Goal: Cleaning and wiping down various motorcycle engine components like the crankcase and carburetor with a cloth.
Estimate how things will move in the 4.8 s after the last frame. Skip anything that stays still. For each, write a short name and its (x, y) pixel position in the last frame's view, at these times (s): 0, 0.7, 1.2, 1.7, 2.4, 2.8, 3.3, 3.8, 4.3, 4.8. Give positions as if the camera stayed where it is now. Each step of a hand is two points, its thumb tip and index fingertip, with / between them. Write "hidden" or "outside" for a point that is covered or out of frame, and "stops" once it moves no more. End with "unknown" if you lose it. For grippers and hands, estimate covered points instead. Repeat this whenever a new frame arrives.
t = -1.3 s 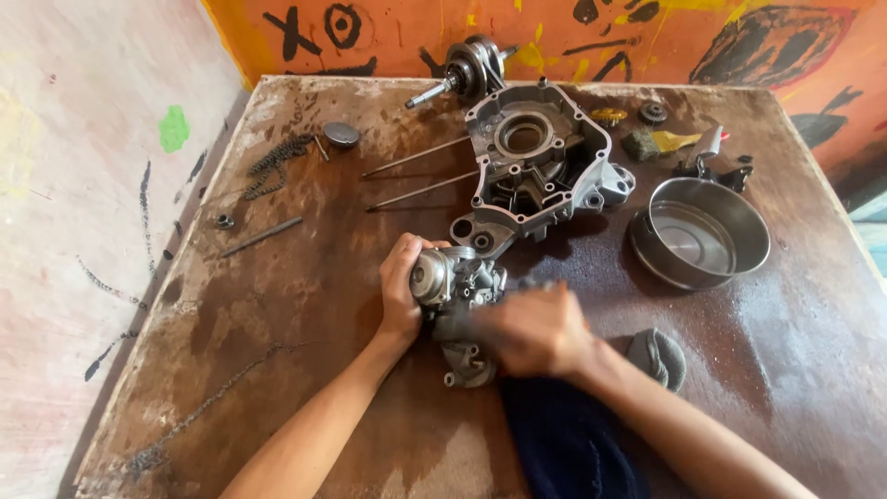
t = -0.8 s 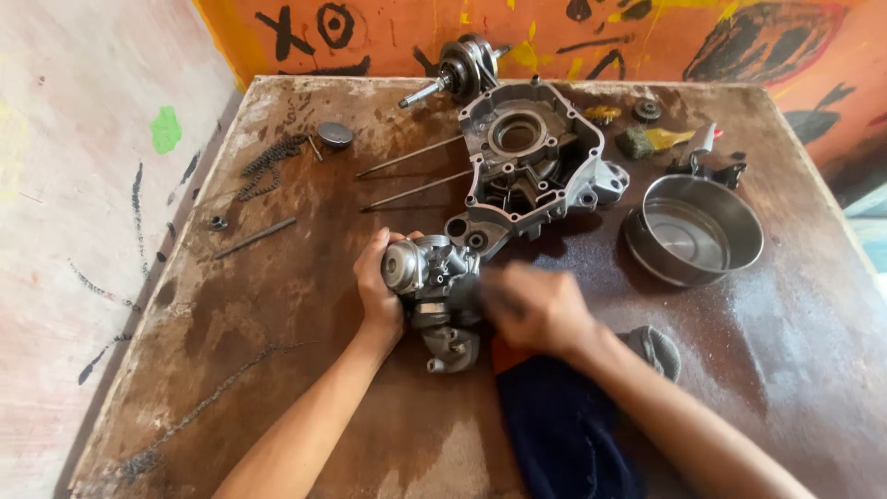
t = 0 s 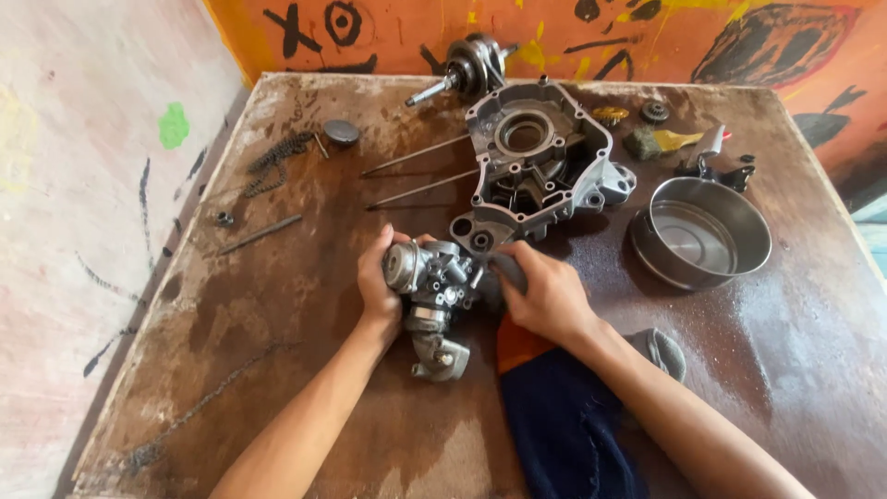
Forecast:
navy, orange and grey cloth: (552, 392) (555, 395) (550, 391) (551, 395) (550, 395) (550, 390) (552, 389) (553, 404) (553, 413) (555, 422)
right hand: (494, 286)/(496, 262) (491, 290)/(494, 272) (490, 291)/(492, 268) (484, 310)/(498, 261) (490, 295)/(491, 275) (485, 294)/(482, 273) (488, 301)/(484, 277) (479, 347)/(473, 330) (473, 347)/(472, 329) (458, 346)/(441, 324)

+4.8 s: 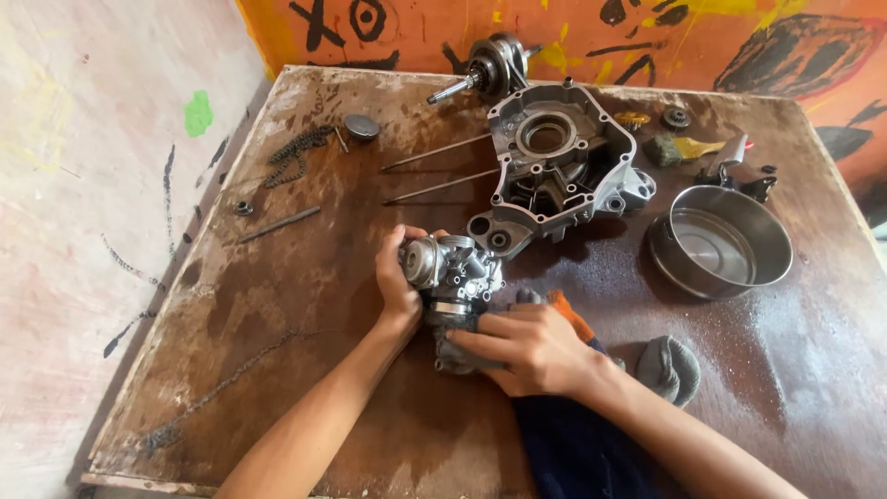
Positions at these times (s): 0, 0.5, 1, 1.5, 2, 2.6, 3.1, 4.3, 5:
silver carburetor: (455, 287) (455, 286) (454, 285) (462, 286) (467, 283) (466, 291) (463, 304) (459, 298) (471, 289)
navy, orange and grey cloth: (571, 421) (564, 408) (564, 399) (563, 403) (568, 413) (560, 388) (562, 394) (557, 400) (559, 387)
left hand: (395, 229)/(421, 235) (395, 226)/(420, 230) (395, 226)/(421, 232) (403, 221)/(431, 236) (432, 242)/(460, 236) (437, 246)/(461, 254) (434, 249)/(454, 250) (434, 259)/(462, 246) (473, 325)/(468, 239)
right hand: (475, 342)/(459, 318) (486, 326)/(497, 311) (492, 304)/(497, 294) (499, 289)/(509, 269) (489, 314)/(493, 288) (471, 280)/(485, 277) (471, 293)/(482, 281) (465, 299)/(483, 292) (488, 270)/(497, 255)

